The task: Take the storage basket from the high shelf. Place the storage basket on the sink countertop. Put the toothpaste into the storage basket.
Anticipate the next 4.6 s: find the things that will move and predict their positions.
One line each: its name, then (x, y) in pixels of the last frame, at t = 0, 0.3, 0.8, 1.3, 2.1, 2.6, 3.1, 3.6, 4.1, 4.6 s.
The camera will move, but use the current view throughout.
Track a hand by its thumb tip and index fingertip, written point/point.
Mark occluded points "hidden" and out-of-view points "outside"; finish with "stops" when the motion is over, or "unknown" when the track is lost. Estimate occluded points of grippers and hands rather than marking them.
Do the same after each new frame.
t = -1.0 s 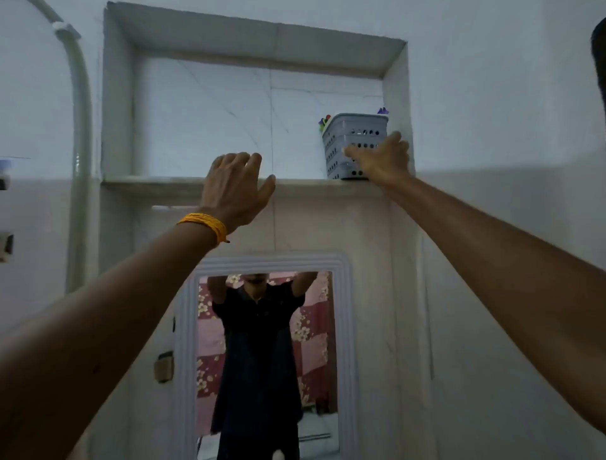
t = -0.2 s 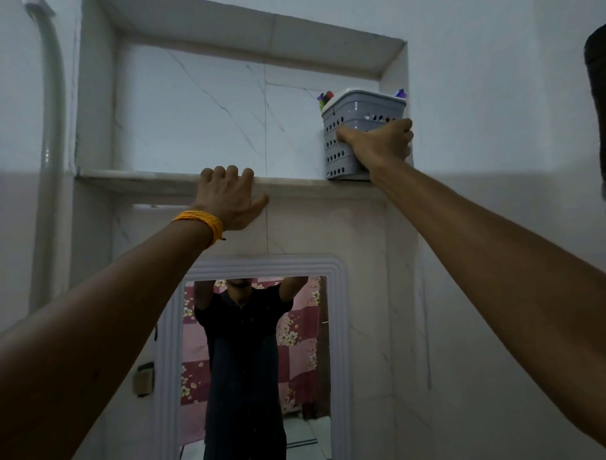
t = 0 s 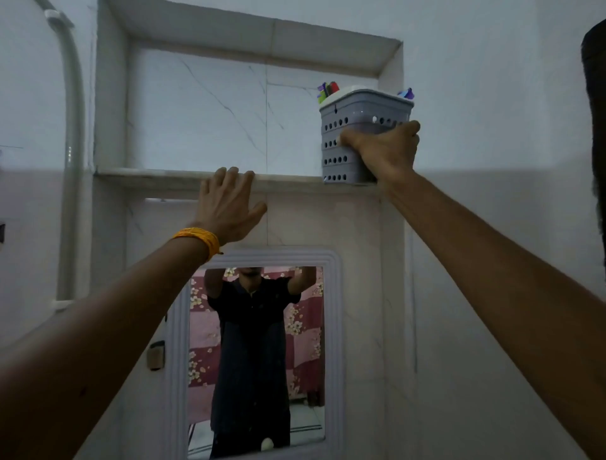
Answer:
gray perforated storage basket: (365, 135) (346, 253) outside outside outside outside outside outside stops
left hand: (264, 204)/(247, 179) (258, 268)/(244, 243) outside outside outside outside outside outside outside outside
right hand: (338, 136)/(392, 130) (320, 261)/(375, 236) outside outside outside outside outside outside outside outside

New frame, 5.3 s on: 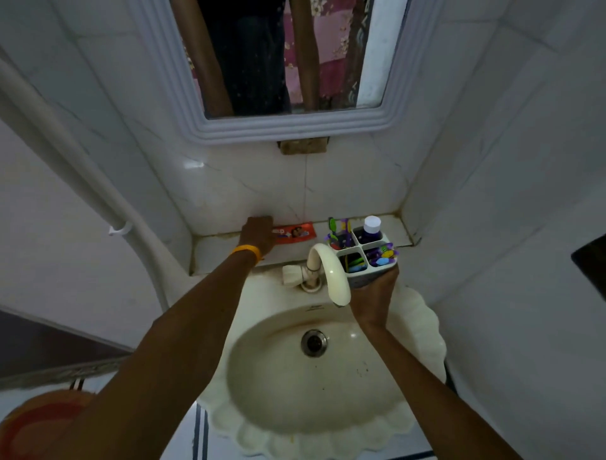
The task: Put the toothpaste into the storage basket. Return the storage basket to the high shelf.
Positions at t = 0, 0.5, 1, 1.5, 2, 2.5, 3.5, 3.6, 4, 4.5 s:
red toothpaste tube with red cap: (287, 234) (290, 215) (354, 232) (357, 253) (365, 264) (362, 258) hidden hidden hidden hidden
left hand: (273, 237)/(269, 225) (277, 215)/(271, 202) (347, 201)/(327, 201) (354, 218)/(338, 213) (363, 243)/(361, 231) (359, 216)/(346, 223) unknown

